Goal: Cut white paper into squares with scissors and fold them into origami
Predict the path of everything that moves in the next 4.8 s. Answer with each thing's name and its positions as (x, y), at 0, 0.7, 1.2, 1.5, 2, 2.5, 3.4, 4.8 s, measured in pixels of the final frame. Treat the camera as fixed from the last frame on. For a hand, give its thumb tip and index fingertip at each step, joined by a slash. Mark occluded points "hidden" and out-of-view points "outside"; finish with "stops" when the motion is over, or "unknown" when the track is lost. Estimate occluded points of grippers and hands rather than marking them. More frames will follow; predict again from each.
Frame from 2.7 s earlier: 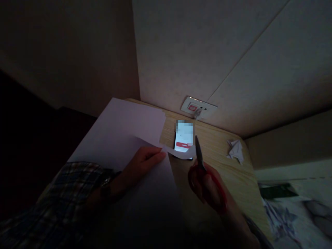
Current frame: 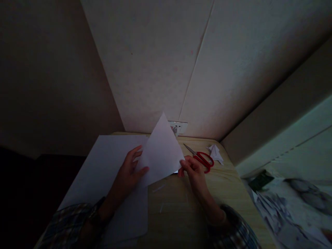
large folded white paper triangle: (160, 156) (162, 150) (133, 127) (139, 136) (139, 143) (132, 165) stops
white paper strip: hidden hidden (137, 169) (131, 176) (128, 185) (174, 178) (173, 179) (164, 200)
left hand: (150, 165)/(142, 148) (156, 177)/(145, 146) (132, 158)/(120, 133) (135, 163)/(128, 137) (130, 159)/(131, 145) (124, 163)/(124, 158) (170, 164)/(172, 159) (171, 180)/(167, 191)
right hand: (180, 159)/(179, 167) (188, 158)/(184, 163) (163, 168)/(157, 165) (153, 173)/(148, 168) (154, 181)/(147, 184) (202, 162)/(202, 166) (182, 160)/(184, 143) (170, 172)/(170, 168)

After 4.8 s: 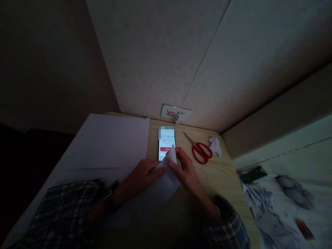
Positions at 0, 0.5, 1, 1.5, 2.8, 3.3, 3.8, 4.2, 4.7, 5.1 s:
left hand: (168, 168)/(161, 178) (169, 170)/(163, 177) (169, 169)/(161, 178) (168, 170)/(161, 181) (169, 171)/(163, 181) (169, 170)/(165, 181) (166, 166)/(167, 173) (168, 167)/(168, 174) (170, 170)/(170, 175) (168, 168)/(169, 177)
right hand: (168, 161)/(168, 156) (171, 154)/(170, 157) (173, 155)/(174, 150) (180, 152)/(182, 153) (180, 151)/(184, 149) (178, 152)/(180, 147) (172, 154)/(175, 161) stops

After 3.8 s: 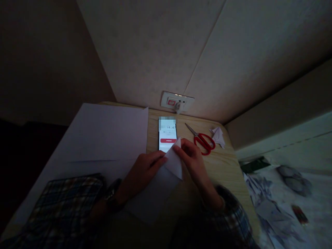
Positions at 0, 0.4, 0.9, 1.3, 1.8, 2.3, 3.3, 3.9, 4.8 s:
white paper strip: (158, 183) (159, 183) (162, 182) (161, 183) (158, 188) (160, 187) (161, 184) (160, 191) (159, 167)
left hand: (168, 158)/(168, 165) (169, 160)/(169, 166) (172, 163)/(172, 167) (169, 161)/(170, 169) (169, 163)/(173, 169) (168, 160)/(169, 169) (165, 158)/(162, 167) (160, 152)/(160, 159) (154, 144)/(147, 153)
right hand: (173, 146)/(177, 153) (174, 146)/(178, 153) (174, 147)/(179, 154) (173, 147)/(179, 154) (183, 142)/(185, 151) (176, 145)/(179, 155) (169, 150)/(170, 158) (161, 157)/(165, 168) (169, 149)/(169, 159)

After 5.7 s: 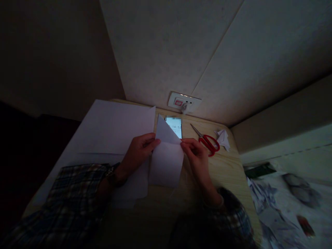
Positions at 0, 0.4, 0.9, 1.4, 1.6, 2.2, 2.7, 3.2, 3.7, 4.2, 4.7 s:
white paper strip: (167, 154) (167, 152) (168, 157) (167, 160) (167, 160) (173, 167) (174, 167) (174, 174) (172, 175) (172, 171) (165, 165)
left hand: (161, 141)/(151, 148) (162, 141)/(156, 148) (161, 143)/(159, 145) (160, 142)/(163, 144) (159, 141)/(162, 144) (170, 154)/(170, 150) (169, 155)/(170, 151) (171, 157)/(171, 154) (171, 157)/(169, 157) (171, 155)/(168, 157) (170, 150)/(166, 153)
right hand: (181, 144)/(178, 143) (180, 144)/(178, 142) (184, 145)/(180, 143) (184, 146)/(178, 145) (184, 146)/(177, 146) (181, 147)/(180, 143) (181, 147)/(181, 148) (177, 148)/(177, 151) (174, 149)/(174, 153) (177, 149)/(177, 153) (178, 148)/(179, 153)

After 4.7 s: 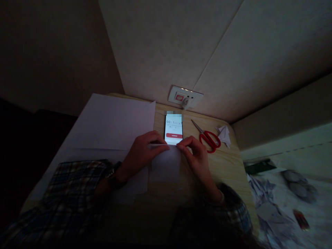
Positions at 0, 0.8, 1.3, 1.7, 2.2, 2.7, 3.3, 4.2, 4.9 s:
white paper strip: (165, 161) (170, 161) (173, 151) (162, 148) (177, 125) (176, 122) (176, 129) (184, 122) (179, 122)
left hand: (170, 146)/(166, 149) (167, 143)/(164, 147) (171, 148)/(170, 141) (159, 133)/(156, 123) (172, 148)/(170, 139) (165, 139)/(160, 140) (166, 138)/(160, 135) (166, 141)/(161, 131) (164, 141)/(167, 144)
right hand: (179, 144)/(180, 149) (181, 143)/(182, 147) (183, 140)/(184, 145) (173, 150)/(177, 156) (177, 142)/(180, 147) (185, 144)/(189, 139) (186, 147)/(178, 146) (185, 145)/(181, 147) (184, 146)/(181, 148)

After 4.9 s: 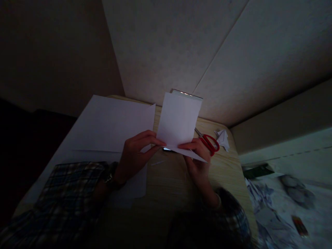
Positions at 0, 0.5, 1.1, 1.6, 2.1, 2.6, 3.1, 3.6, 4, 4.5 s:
white paper strip: (179, 126) (179, 128) (176, 128) (176, 131) (178, 127) (166, 121) (171, 125) (177, 126) (173, 130) (173, 138)
left hand: (163, 144)/(166, 147) (164, 146)/(165, 148) (165, 147)/(168, 146) (167, 149)/(163, 133) (168, 149)/(163, 150) (163, 141)/(159, 138) (166, 144)/(162, 144) (167, 143)/(159, 145) (167, 145)/(163, 146) (166, 147)/(167, 145)
right hand: (183, 150)/(180, 151) (180, 149)/(180, 152) (180, 147)/(187, 141) (171, 151)/(174, 148) (172, 151)/(174, 152) (179, 145)/(182, 144) (184, 142)/(180, 154) (178, 145)/(179, 150) (176, 146)/(176, 150) (181, 143)/(182, 150)

